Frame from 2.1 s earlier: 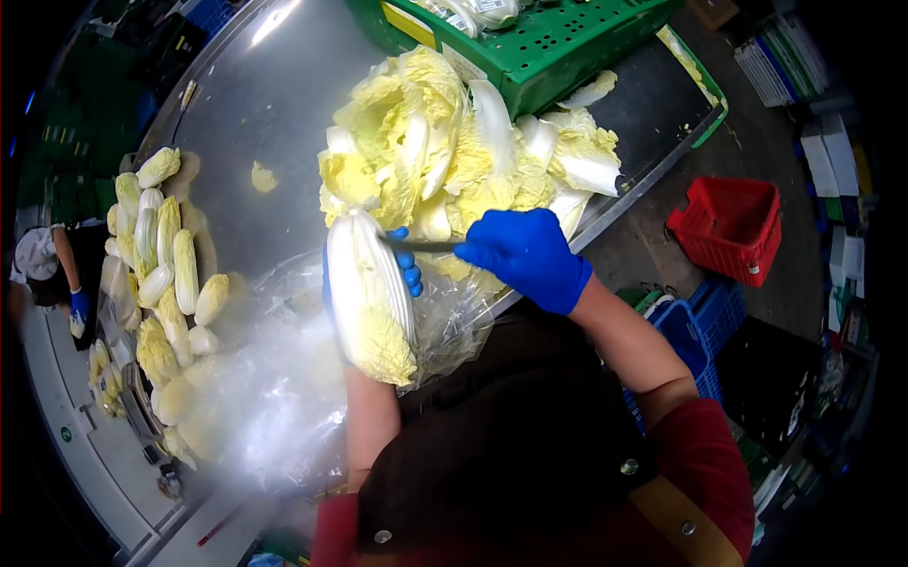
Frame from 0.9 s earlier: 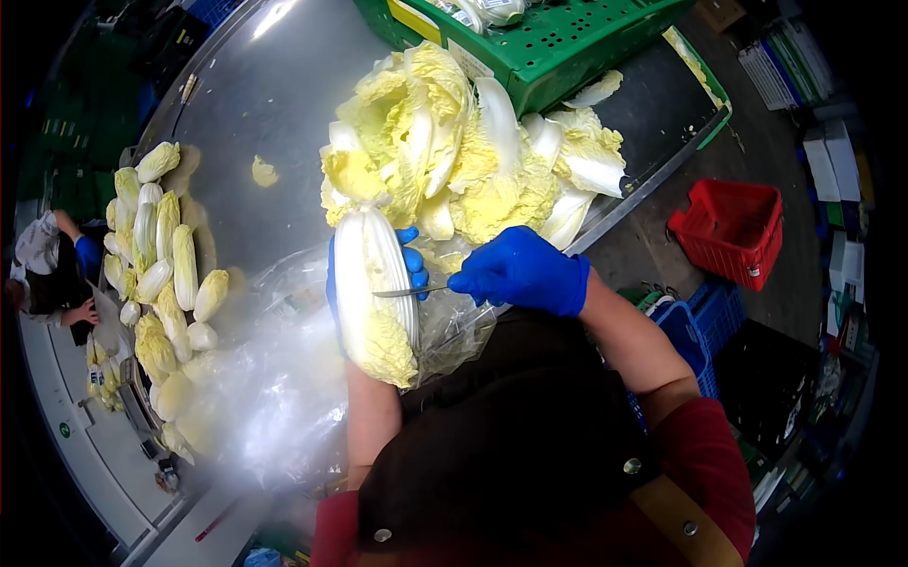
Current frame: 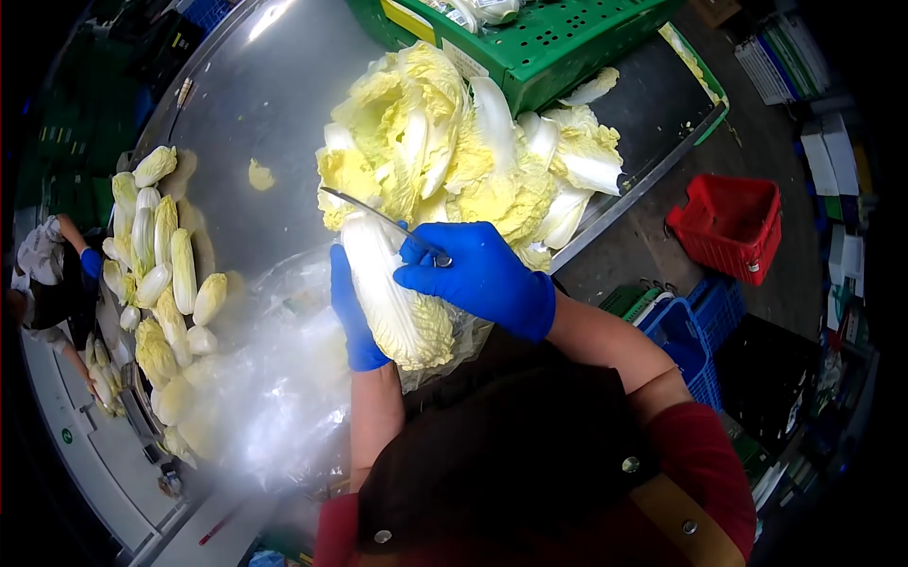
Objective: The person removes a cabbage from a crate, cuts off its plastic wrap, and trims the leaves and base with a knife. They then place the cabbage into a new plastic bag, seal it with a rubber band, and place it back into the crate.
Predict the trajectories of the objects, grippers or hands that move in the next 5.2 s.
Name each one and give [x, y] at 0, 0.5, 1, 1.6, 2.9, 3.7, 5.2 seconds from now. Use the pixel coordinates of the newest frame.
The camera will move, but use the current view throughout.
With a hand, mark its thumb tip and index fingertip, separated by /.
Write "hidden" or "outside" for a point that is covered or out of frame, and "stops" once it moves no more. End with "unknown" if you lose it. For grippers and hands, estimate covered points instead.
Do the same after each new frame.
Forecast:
curved knife: [386, 223] [382, 265] [456, 154] [403, 146] [409, 202] [422, 268] [316, 321]
napa cabbage: [394, 293] [390, 302] [416, 277] [427, 302] [421, 262] [385, 306] [359, 340]
left hand: [332, 250]/[376, 223] [342, 252]/[378, 224] [337, 255]/[398, 223] [398, 283]/[414, 247] [407, 245]/[370, 227] [330, 278]/[359, 252] [308, 319]/[331, 285]
right hand: [406, 273]/[410, 256] [409, 290]/[399, 238] [471, 199]/[475, 183] [390, 220]/[394, 207] [442, 235]/[446, 215] [458, 283]/[470, 257] [339, 333]/[317, 301]

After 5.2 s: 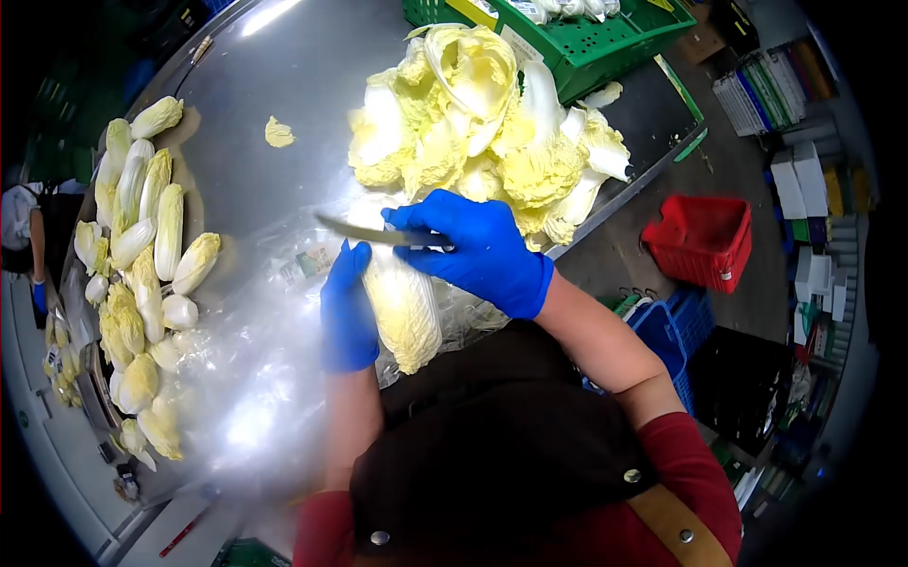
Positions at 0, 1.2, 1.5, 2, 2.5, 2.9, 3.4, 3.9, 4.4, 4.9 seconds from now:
curved knife: [386, 235] [489, 186] [516, 169] [493, 194] [395, 218] [497, 94] [482, 130] [513, 118] outside outside
napa cabbage: [397, 291] [435, 260] [451, 259] [424, 253] [407, 261] [411, 265] [202, 250] [185, 216] stops
left hand: [357, 248]/[379, 222] [416, 203]/[423, 185] [433, 206]/[441, 188] [388, 217]/[393, 197] [386, 237]/[367, 212] [352, 235]/[370, 217] [150, 282]/[159, 250] [111, 244]/[116, 222] [335, 158]/[338, 153] [267, 241]/[244, 236]
right hand: [409, 254]/[395, 209] [514, 227]/[514, 197] [492, 187]/[490, 183] [480, 215]/[475, 169] [428, 256]/[427, 229] [487, 141]/[502, 104] [486, 191]/[483, 186] [521, 152]/[512, 142] outside/[539, 2] outside

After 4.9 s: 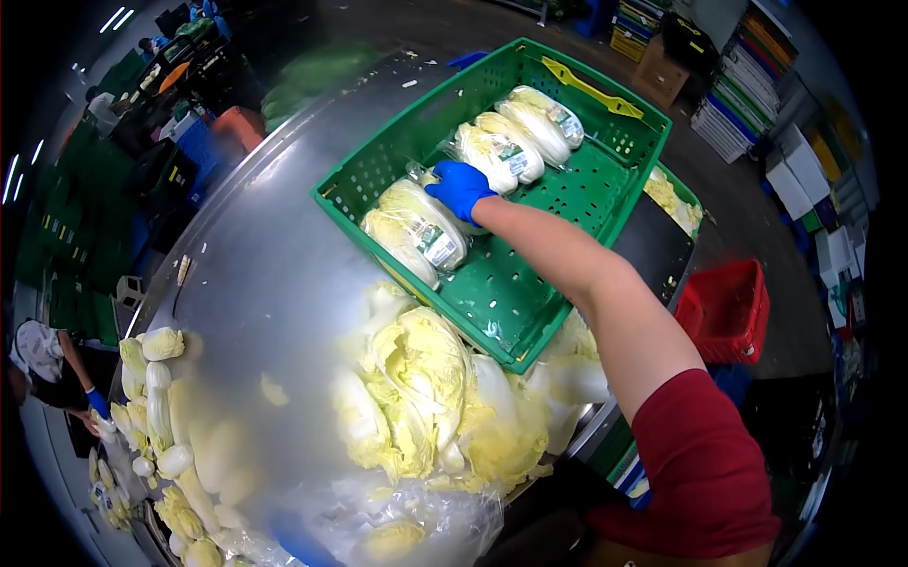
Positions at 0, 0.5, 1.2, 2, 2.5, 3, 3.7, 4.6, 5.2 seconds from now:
curved knife: [448, 169] [424, 157] [414, 422] [315, 534] [337, 529] [360, 512] [393, 486] [411, 477] [399, 534]
plastic-wrapped cabbage pack: [443, 198] [456, 196] [362, 462] [365, 561] outside outside [342, 550] outside outside
napa cabbage: [390, 541] [390, 541] [390, 541] [390, 541] [390, 541] [381, 538] [395, 510] [377, 513] [389, 509]
left hand: [293, 517]/[274, 508] [315, 515]/[301, 503] [351, 480]/[366, 425] outside/[329, 545] outside outside outside/[316, 555] outside/[282, 552] [415, 535]/[361, 504]
right hand: [429, 188]/[436, 181] [434, 182]/[441, 186] [470, 526]/[438, 525] [349, 552]/[330, 523] [358, 558]/[367, 549] [397, 553]/[366, 523] [410, 527]/[406, 495] [415, 531]/[401, 504] [422, 542]/[447, 512]

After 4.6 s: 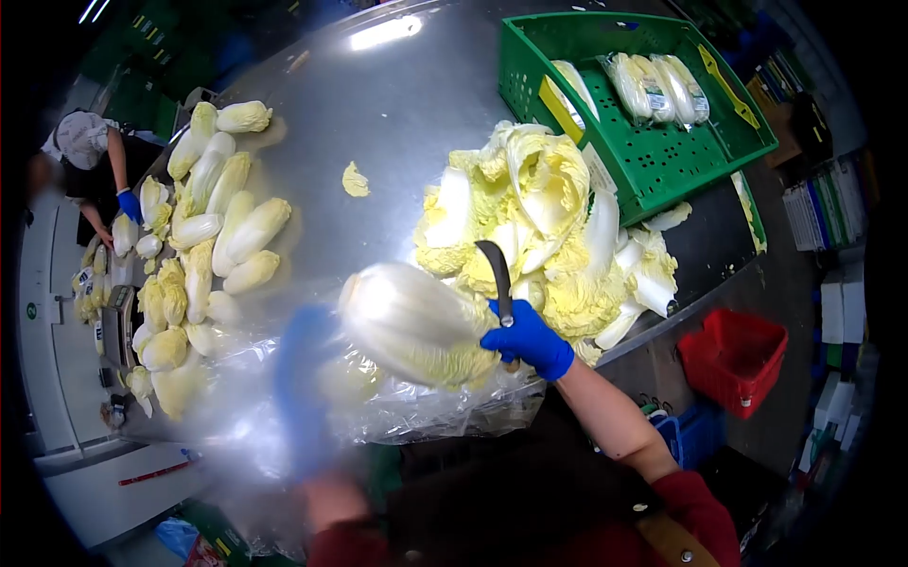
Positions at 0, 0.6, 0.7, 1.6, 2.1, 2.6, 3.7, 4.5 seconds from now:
curved knife: [499, 276] [485, 314] [487, 315] [499, 293] [508, 272] [673, 180] [455, 282] [641, 126]
napa cabbage: [418, 326] [463, 306] [466, 308] [464, 310] [475, 303] [387, 298] [455, 349] [355, 343]
cabbage leaf: hidden hidden hidden hidden hidden [546, 309] [552, 195] hidden
left hand: [313, 359]/[306, 310] [494, 330]/[457, 264] [497, 333]/[462, 265] [466, 319]/[433, 255] [516, 329]/[446, 257] [312, 278]/[332, 247] [432, 318]/[435, 282] [273, 319]/[313, 273]
right hand: [475, 342]/[465, 313] [510, 330]/[543, 309] [513, 328]/[548, 306] [502, 337]/[516, 263] [505, 338]/[522, 275] [615, 243]/[611, 252] [473, 313]/[460, 266] [605, 160]/[614, 132]

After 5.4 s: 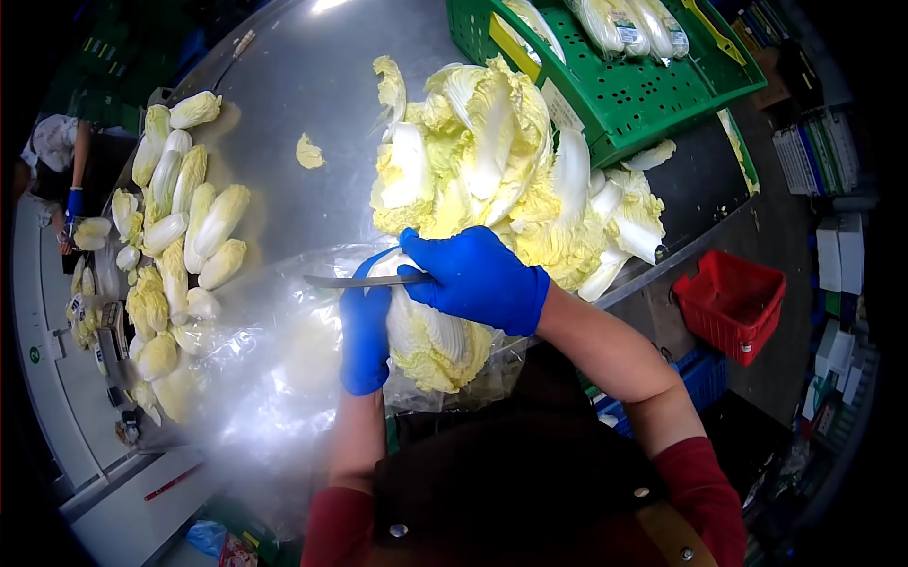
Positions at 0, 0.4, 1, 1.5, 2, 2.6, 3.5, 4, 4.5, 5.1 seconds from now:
curved knife: [372, 281] [439, 262] [582, 169] [432, 271] [441, 297] hidden hidden [403, 281] [384, 281] [372, 225]
napa cabbage: [430, 329] [382, 295] [366, 317] [388, 275] [376, 309] [372, 319] [344, 319] [373, 308] [397, 317] [395, 324]
left hand: [373, 275]/[391, 254] [300, 268]/[328, 242] [255, 295]/[325, 233] [291, 278]/[338, 218] [285, 299]/[315, 249] [292, 299]/[335, 256] [267, 303]/[300, 259] [299, 289]/[332, 244] [368, 309]/[359, 267] [352, 324]/[353, 282]
right hand: [414, 282]/[400, 245] [451, 241]/[436, 211] [521, 204]/[539, 146] [435, 327]/[444, 232] [446, 354]/[449, 308] [437, 263]/[452, 182] [523, 173]/[527, 170] [399, 334]/[403, 257] [410, 309]/[398, 248] [421, 246]/[406, 213]

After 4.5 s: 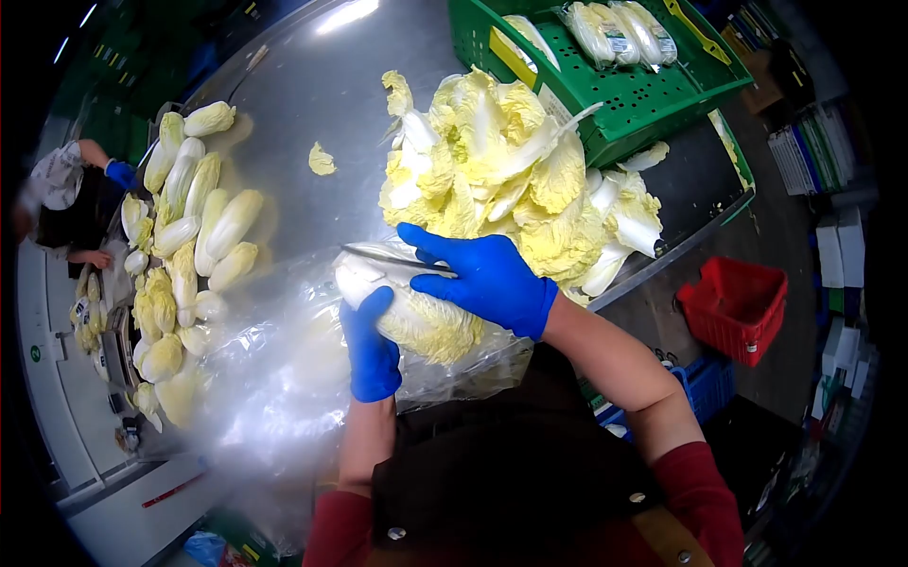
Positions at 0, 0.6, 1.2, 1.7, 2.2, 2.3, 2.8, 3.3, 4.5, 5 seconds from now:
curved knife: [397, 261] [386, 214] [413, 197] [450, 122] [408, 287] [413, 275] [403, 323] [467, 129] [436, 217] [399, 256]
napa cabbage: [409, 302] [406, 310] [400, 293] [374, 290] [364, 278] [363, 278] [366, 278] [427, 323] [375, 300] [383, 291]
cabbage leaf: hidden hidden hidden [484, 142] [457, 202] [457, 202] [457, 202] [457, 202] hidden hidden
left hand: [382, 291]/[372, 256] [365, 306]/[366, 272] [340, 282]/[375, 231] [334, 273]/[342, 237] [300, 263]/[318, 241] [296, 266]/[316, 243] [302, 268]/[330, 246] [349, 266]/[434, 254] [340, 299]/[351, 237] [358, 289]/[346, 234]
right hand: [422, 287]/[411, 231] [432, 233]/[417, 204] [407, 261]/[406, 251] [475, 171]/[489, 115] [440, 309]/[445, 288] [437, 301]/[440, 283] [441, 308]/[438, 290] [506, 164]/[503, 149] [457, 252]/[468, 258] [417, 301]/[414, 249]

